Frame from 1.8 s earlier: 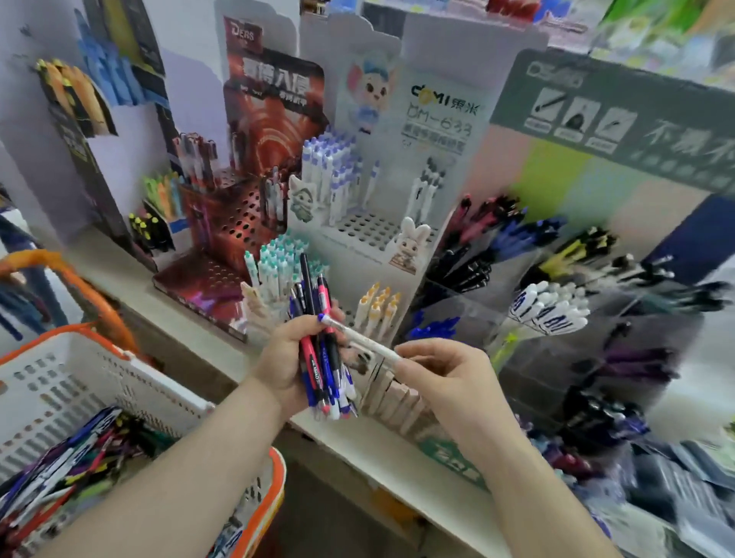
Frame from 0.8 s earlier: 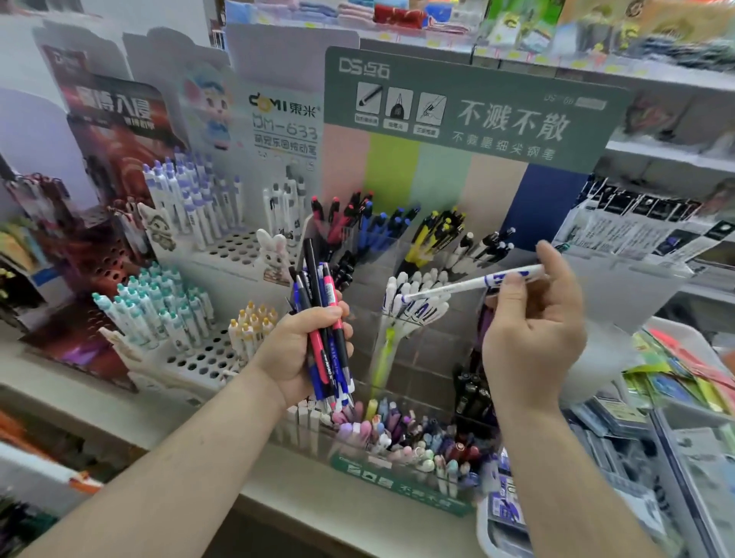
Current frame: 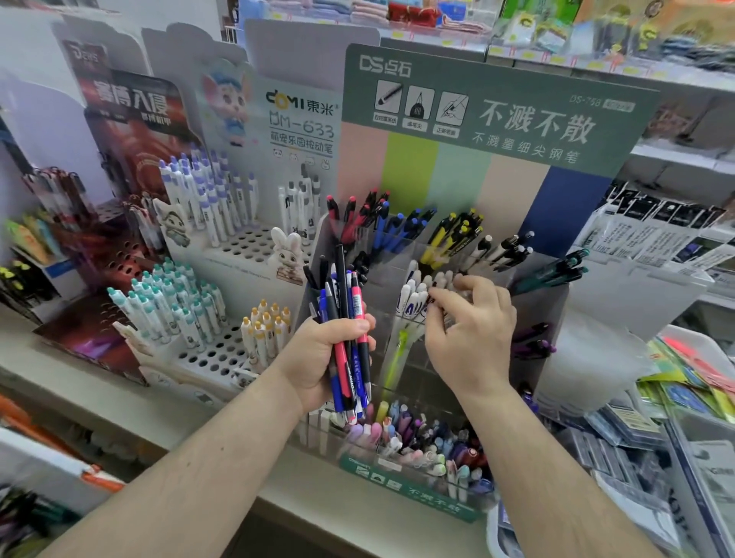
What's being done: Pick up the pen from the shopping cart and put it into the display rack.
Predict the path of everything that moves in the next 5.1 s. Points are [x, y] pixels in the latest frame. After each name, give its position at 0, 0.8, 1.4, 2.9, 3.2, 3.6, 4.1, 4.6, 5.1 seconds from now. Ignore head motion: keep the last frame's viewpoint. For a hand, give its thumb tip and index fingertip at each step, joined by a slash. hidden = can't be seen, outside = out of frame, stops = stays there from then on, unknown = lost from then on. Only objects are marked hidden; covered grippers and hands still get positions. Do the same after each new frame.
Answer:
bunch of assorted pens: [343, 339] [349, 376] [331, 324] [309, 301] [338, 328] [338, 340] [337, 327] [313, 325] [295, 333]
pink and black pen: [358, 313] [405, 343] [391, 307] [344, 229] hidden hidden hidden hidden hidden
slim black pen: [346, 311] [360, 336] [316, 296] [311, 272] [345, 297] [421, 244] [415, 279] [390, 259] [341, 259]
pink and black pen: [342, 368] [347, 394] [323, 340] [310, 329] [336, 353] [332, 361] [328, 336] [301, 332] [286, 342]
left hand: [371, 329]/[377, 317] [384, 358]/[393, 357] [347, 293]/[346, 290] [337, 290]/[336, 290] [372, 323]/[373, 310] [367, 320]/[365, 304] [351, 285]/[353, 286] [326, 291]/[329, 279] [310, 298]/[309, 284]
right hand: [438, 304]/[434, 293] [431, 307]/[440, 287] [427, 302]/[435, 299] [343, 179]/[336, 181] [335, 240]/[347, 248] [461, 216]/[451, 208] [468, 275]/[477, 261] [448, 254]/[459, 239] [363, 230]/[357, 212]

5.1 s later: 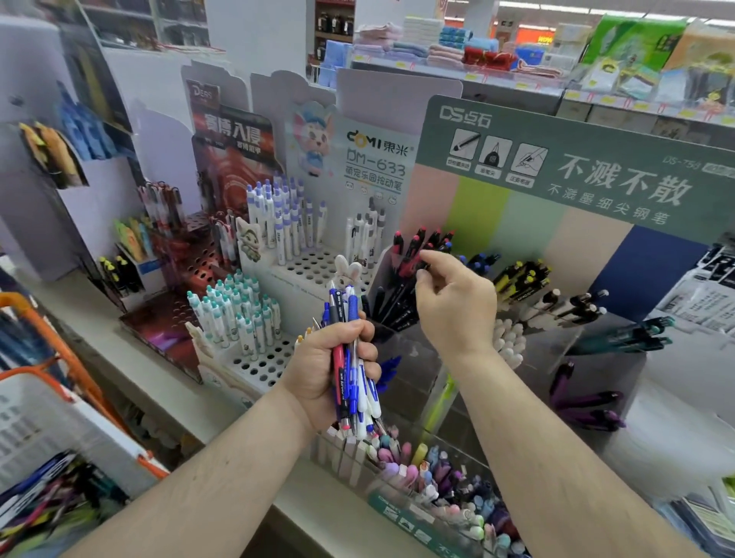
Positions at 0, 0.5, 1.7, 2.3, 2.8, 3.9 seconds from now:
bunch of assorted pens: [349, 361] [358, 365] [376, 351] [355, 361] [297, 357] [323, 376]
clear pen with blue grip: hidden hidden [434, 352] [410, 344] [399, 346] hidden
white pen with blue markings: hidden hidden [390, 341] [362, 344] [309, 346] [338, 363]
pink and black pen: [340, 368] [351, 376] [379, 378] [346, 376] [296, 373] [324, 399]
left hand: [368, 330]/[368, 315] [385, 343]/[384, 334] [403, 329]/[398, 315] [358, 318]/[371, 303] [313, 320]/[314, 314] [349, 347]/[347, 346]
right hand: [425, 268]/[421, 250] [400, 272]/[394, 292] [467, 374]/[450, 377] [450, 359]/[454, 356] [425, 343]/[425, 333] [367, 335]/[362, 348]

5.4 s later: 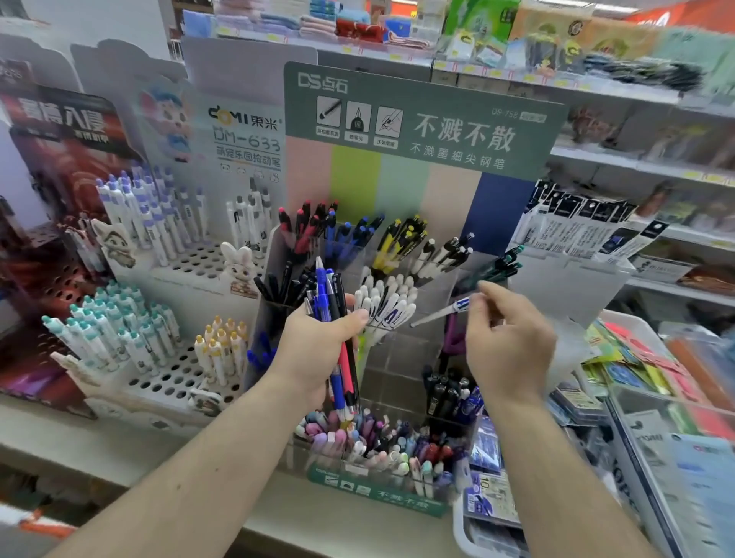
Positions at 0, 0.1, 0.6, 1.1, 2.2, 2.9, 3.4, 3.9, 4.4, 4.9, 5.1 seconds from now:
bunch of assorted pens: [335, 343] [338, 344] [342, 349] [341, 383] [267, 353] [247, 359] [264, 370] [274, 352] [287, 356] [335, 355] [339, 355]
white pen with blue markings: [450, 309] [434, 315] [421, 338] hidden hidden [427, 339] stops
slim black pen: [347, 339] [348, 339] [353, 346] [355, 379] [365, 250] [281, 278] hidden hidden hidden hidden hidden
white pen with blue markings: hidden hidden hidden hidden [277, 339] [257, 343] [280, 349] [340, 317] [347, 329] [428, 309] [486, 300]
white pen with blue markings: hidden hidden hidden hidden hidden hidden hidden [296, 375] [301, 395] [346, 395] [354, 392]
pink and black pen: [345, 368] [346, 369] [349, 372] [342, 406] [268, 364] [249, 370] [266, 379] [282, 360] [287, 362] [340, 372] [346, 369]
left hand: [363, 310]/[356, 302] [362, 312]/[358, 302] [368, 317]/[365, 315] [385, 359]/[383, 356] [290, 313]/[284, 304] [273, 322]/[269, 308] [302, 345]/[313, 329] [296, 310]/[308, 308] [314, 306]/[318, 309] [374, 311]/[369, 330] [368, 311]/[376, 325]
right hand: [481, 295]/[481, 281] [455, 301]/[454, 289] [448, 322]/[438, 316] [347, 317]/[360, 337] [408, 234]/[421, 230] [284, 260]/[283, 269] [268, 298]/[268, 313] [340, 264]/[322, 272] [344, 329]/[335, 321] [482, 294]/[488, 292] [542, 288]/[551, 287]

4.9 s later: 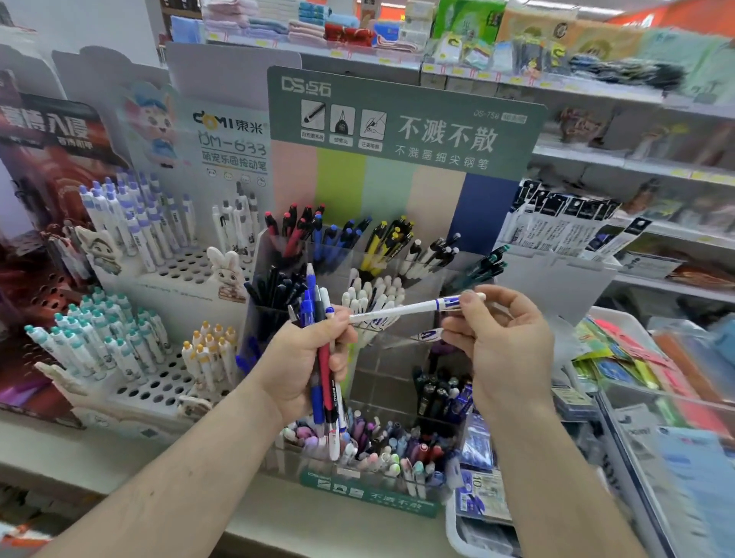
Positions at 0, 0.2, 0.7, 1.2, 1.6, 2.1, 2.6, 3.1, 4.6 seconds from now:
bunch of assorted pens: [320, 357] [324, 356] [310, 360] [310, 349] [298, 330] [296, 345] [318, 349] [316, 347] [259, 335]
white pen with blue markings: [413, 308] [470, 298] [407, 338] hidden hidden hidden hidden hidden hidden
white pen with blue markings: [332, 397] [340, 393] [326, 401] [336, 389] [331, 342] [377, 310] [454, 305] [405, 331] hidden
pink and black pen: [325, 374] [331, 370] [318, 375] [315, 358] [306, 337] [311, 372] [332, 377] [329, 378] [317, 308]
left hand: [359, 312]/[353, 331] [353, 312]/[360, 326] [340, 317]/[344, 333] [328, 299]/[333, 307] [292, 278]/[308, 292] [316, 305]/[316, 307] [337, 311]/[335, 312] [336, 314]/[336, 317] [271, 280]/[268, 297]
right hand: [466, 292]/[472, 290] [524, 285]/[532, 284] [422, 315]/[425, 309] [336, 366]/[358, 374] [352, 370]/[358, 372] [403, 311]/[401, 290] [501, 291]/[502, 282] [427, 302]/[422, 296] [345, 305]/[340, 288]

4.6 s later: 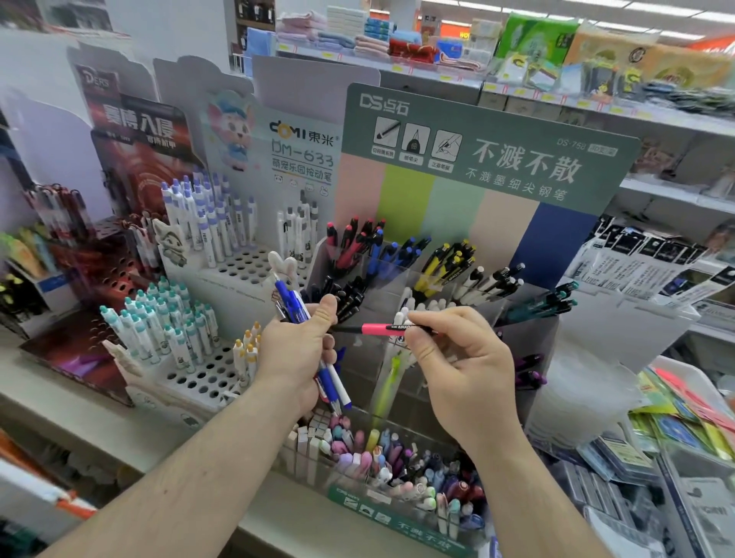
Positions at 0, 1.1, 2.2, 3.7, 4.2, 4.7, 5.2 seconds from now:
bunch of assorted pens: [312, 345] [276, 289] [294, 339] [389, 358] [387, 372] [390, 394] [338, 390]
pink and black pen: [379, 329] [366, 186] hidden hidden hidden hidden hidden
white pen with blue markings: [326, 357] [286, 296] [305, 345] [531, 333] [461, 359] hidden hidden
clear pen with blue grip: [301, 322] [267, 260] [305, 295] [396, 316] [394, 330] [410, 351] [439, 344]
clear pen with blue grip: hidden hidden hidden [383, 372] [382, 390] [380, 417] [341, 396]
left hand: [331, 292]/[325, 308] [303, 259]/[292, 261] [338, 316]/[345, 314] [418, 318]/[418, 336] [420, 330]/[412, 353] [438, 359]/[429, 370] [372, 339]/[370, 350]
right hand: [407, 329]/[405, 311] [391, 172]/[389, 148] [302, 262]/[305, 289] [588, 327]/[601, 320] [488, 333]/[482, 325] [422, 326]/[411, 346] [439, 315]/[415, 323]

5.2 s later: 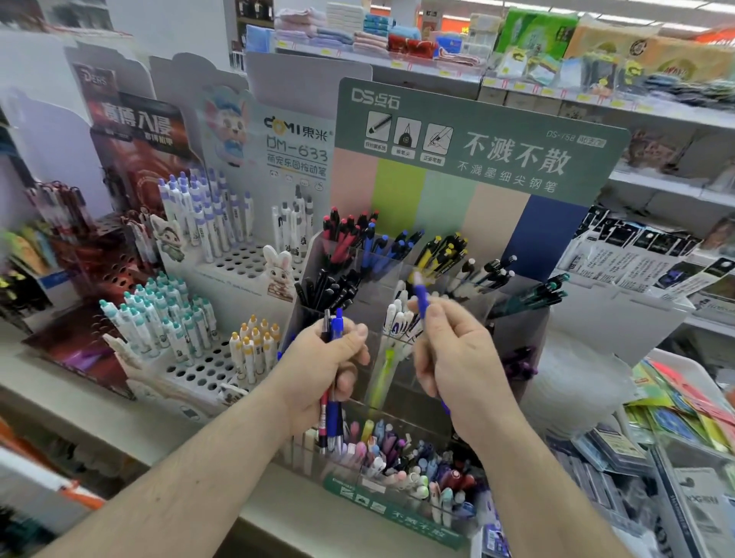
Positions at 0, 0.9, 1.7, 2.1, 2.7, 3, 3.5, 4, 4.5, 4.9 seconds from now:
bunch of assorted pens: [331, 380] [252, 405] [233, 401] [252, 398] [277, 382] [255, 411] [255, 409] [224, 412] [228, 412] [232, 412]
clear pen with blue grip: [430, 334] [361, 334] [302, 347] hidden hidden hidden hidden hidden hidden hidden
clear pen with blue grip: [334, 385] [246, 405] [232, 395] [252, 398] [278, 406] [336, 364] [344, 336] [304, 328] hidden hidden
left hand: [365, 330]/[363, 340] [259, 349]/[266, 340] [241, 336]/[231, 351] [263, 333]/[256, 348] [311, 387]/[308, 371] [292, 357]/[306, 368] [276, 355]/[285, 353] [237, 348]/[246, 350] [232, 344]/[239, 352] [254, 346]/[258, 357]
right hand: [430, 306]/[406, 313] [382, 333]/[382, 328] [308, 328]/[303, 326] [318, 337]/[305, 336] [277, 359]/[294, 373] [372, 335]/[365, 343] [384, 333]/[383, 328] [315, 311]/[313, 302] [310, 347]/[303, 350] [303, 327]/[297, 337]

